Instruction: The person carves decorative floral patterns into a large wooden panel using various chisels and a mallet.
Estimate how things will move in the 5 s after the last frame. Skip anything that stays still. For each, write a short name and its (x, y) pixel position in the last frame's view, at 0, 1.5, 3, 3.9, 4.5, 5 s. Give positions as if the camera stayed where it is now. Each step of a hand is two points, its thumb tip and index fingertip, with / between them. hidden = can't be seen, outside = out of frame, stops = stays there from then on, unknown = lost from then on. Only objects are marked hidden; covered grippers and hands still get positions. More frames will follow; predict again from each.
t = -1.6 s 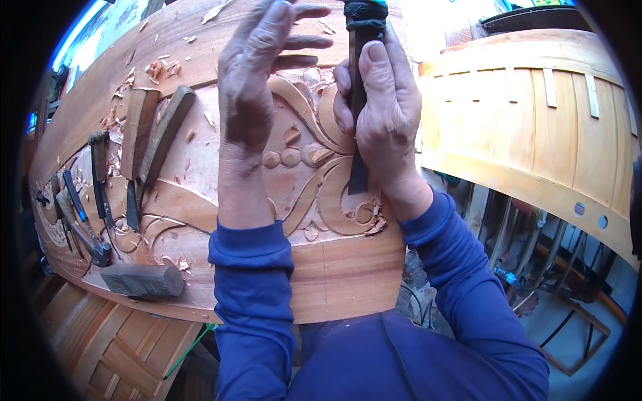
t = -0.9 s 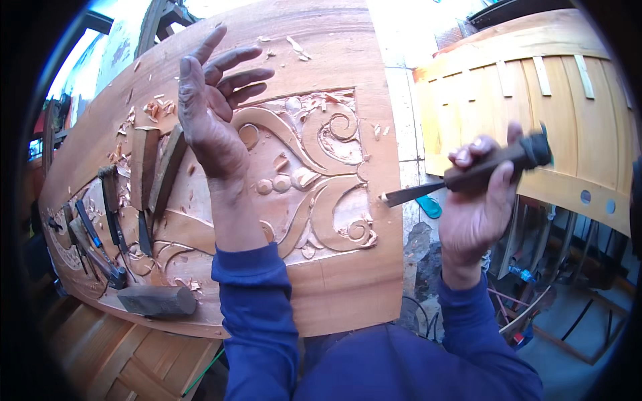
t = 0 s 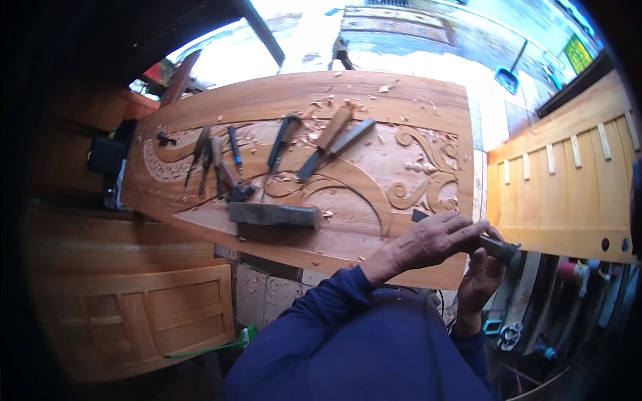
flat chisel with green-wrapped dark handle: (480, 239) (298, 145) stops
narrow bent chisel with brown wooden handle: (346, 139) (427, 210) (459, 236) (461, 232) (464, 238) (457, 241)
left hand: (467, 247)/(485, 222) (413, 209)/(424, 205) (472, 218)/(455, 229) (474, 205)/(461, 224) (473, 220)/(460, 230) (473, 227)/(457, 233)
right hand: (480, 252)/(495, 230) (478, 280)/(474, 254) (459, 248)/(459, 235) (464, 244)/(461, 230) (464, 251)/(461, 237) (456, 252)/(456, 240)

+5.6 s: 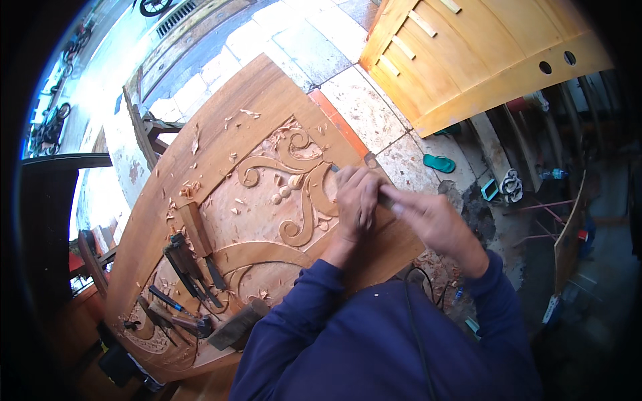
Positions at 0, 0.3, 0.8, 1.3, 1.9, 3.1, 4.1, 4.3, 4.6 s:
narrow bent chisel with brown wooden handle: (383, 195) (391, 224) (382, 223) (382, 218) (385, 217) (420, 159) (370, 158) (358, 182) (382, 190)
left hand: (374, 180)/(381, 188) (391, 199)/(383, 210) (374, 189)/(375, 204) (377, 187)/(379, 203) (378, 188)/(378, 203) (340, 182)/(326, 163) (323, 213)/(311, 188) (322, 211)/(310, 187) (319, 210)/(304, 185)
right hand: (397, 212)/(385, 185) (401, 234)/(392, 211) (389, 232)/(378, 214) (392, 226)/(381, 212) (397, 225)/(384, 210) (475, 139)/(435, 130) (429, 185)/(362, 154) (360, 215)/(347, 176) (410, 227)/(375, 175)

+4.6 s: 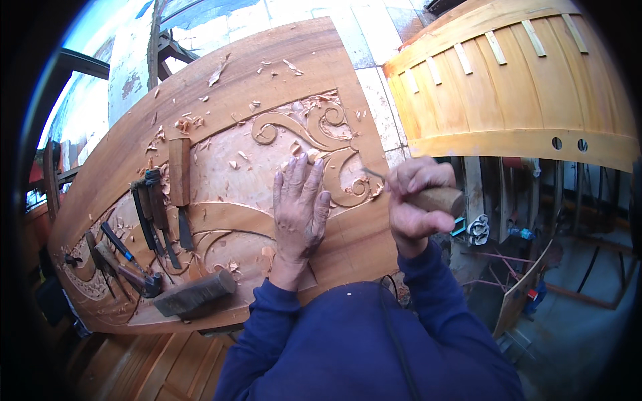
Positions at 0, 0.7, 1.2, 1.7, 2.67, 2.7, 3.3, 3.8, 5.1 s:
narrow bent chisel with brown wooden handle: (423, 196) (427, 156) (436, 161) (369, 109) (357, 110) (357, 109) (350, 113) (367, 129) (344, 108)
left hand: (326, 193)/(320, 162) (322, 190)/(315, 162) (347, 203)/(347, 183) (290, 123)/(295, 101) (354, 72)/(361, 56) (355, 73)/(362, 58) (348, 72)/(352, 55) (379, 90)/(386, 77) (340, 64)/(347, 51)
right hand: (449, 240)/(413, 180) (485, 173)/(416, 152) (461, 156)/(435, 131) (379, 89)/(371, 73) (363, 95)/(358, 72) (363, 96)/(358, 72) (355, 97)/(348, 74) (382, 106)/(388, 85) (351, 96)/(353, 67)

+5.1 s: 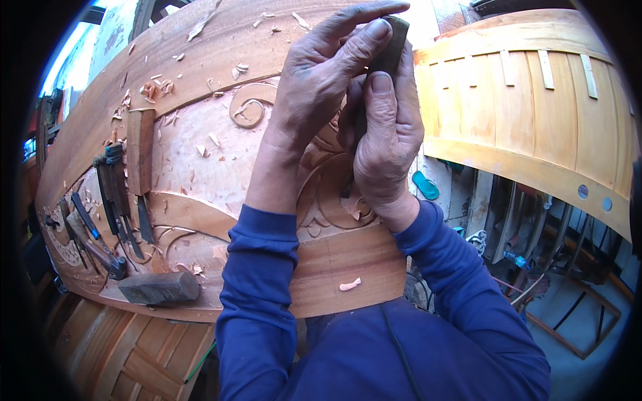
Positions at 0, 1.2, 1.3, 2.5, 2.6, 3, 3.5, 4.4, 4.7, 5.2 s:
narrow bent chisel with brown wooden handle: (368, 95) (380, 105) (376, 108) (435, 160) (438, 156) (366, 108) (438, 181) (494, 231) (479, 193) (183, 143)
left hand: (376, 27)/(390, 12) (396, 41)/(399, 15) (400, 48)/(411, 25) (437, 96)/(445, 71) (423, 66)/(429, 34) (390, 34)/(404, 23) (423, 58)/(438, 45) (330, 17)/(339, 4) (405, 96)/(407, 74) (197, 166)/(173, 151)
right hand: (384, 79)/(393, 37) (400, 78)/(402, 45) (397, 85)/(405, 43) (460, 155)/(435, 128) (487, 148)/(433, 138) (388, 87)/(386, 48) (460, 194)/(461, 148) (513, 233)/(521, 188) (502, 189)/(492, 150) (337, 146)/(348, 90)

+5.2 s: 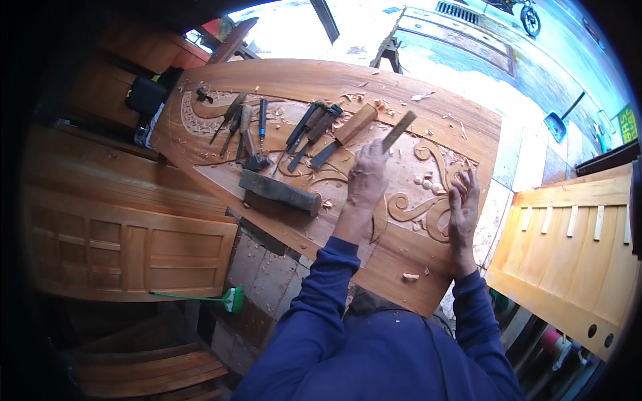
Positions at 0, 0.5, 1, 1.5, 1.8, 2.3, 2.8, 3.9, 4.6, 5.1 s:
narrow bent chisel with brown wooden handle: (389, 140) (371, 149) stops
thin bent chisel with black handle: (300, 125) (300, 125) (290, 102) (505, 190) (472, 165) (458, 160) (417, 169) (516, 253) (509, 251) (517, 233)
left hand: (384, 156)/(379, 140) (302, 129)/(295, 123) (284, 113)/(280, 110) (430, 182)/(418, 164) (402, 170)/(392, 153) (404, 170)/(393, 151) (404, 166)/(392, 145) (404, 170)/(399, 150) (432, 162)/(432, 135) (433, 161)/(430, 135)
right hand: (453, 191)/(468, 171) (468, 187)/(472, 172) (476, 189)/(473, 173) (528, 173)/(513, 158) (480, 143)/(476, 128) (459, 134)/(451, 124) (411, 156)/(398, 153) (556, 260)/(508, 238) (534, 271)/(504, 224) (545, 242)/(505, 218)

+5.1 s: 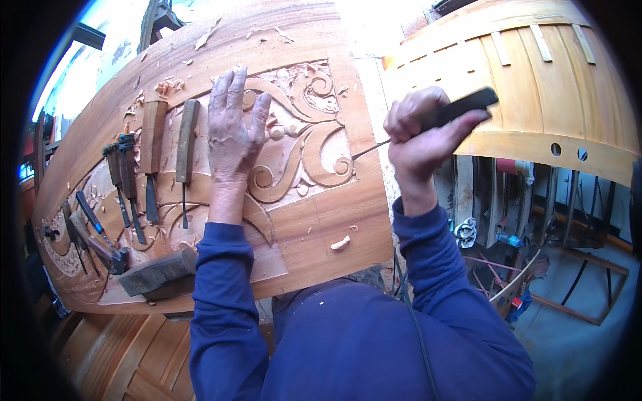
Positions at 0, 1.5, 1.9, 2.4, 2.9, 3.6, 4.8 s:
thin bent chisel with black handle: (436, 116) (438, 134) (453, 160) (446, 189) (457, 191) (428, 175) (342, 71)
right hand: (492, 121)/(414, 111) (473, 123)/(457, 125) (506, 171)/(442, 150) (491, 224)/(423, 177) (508, 208)/(436, 190) (491, 193)/(399, 181) (348, 38)/(330, 40)

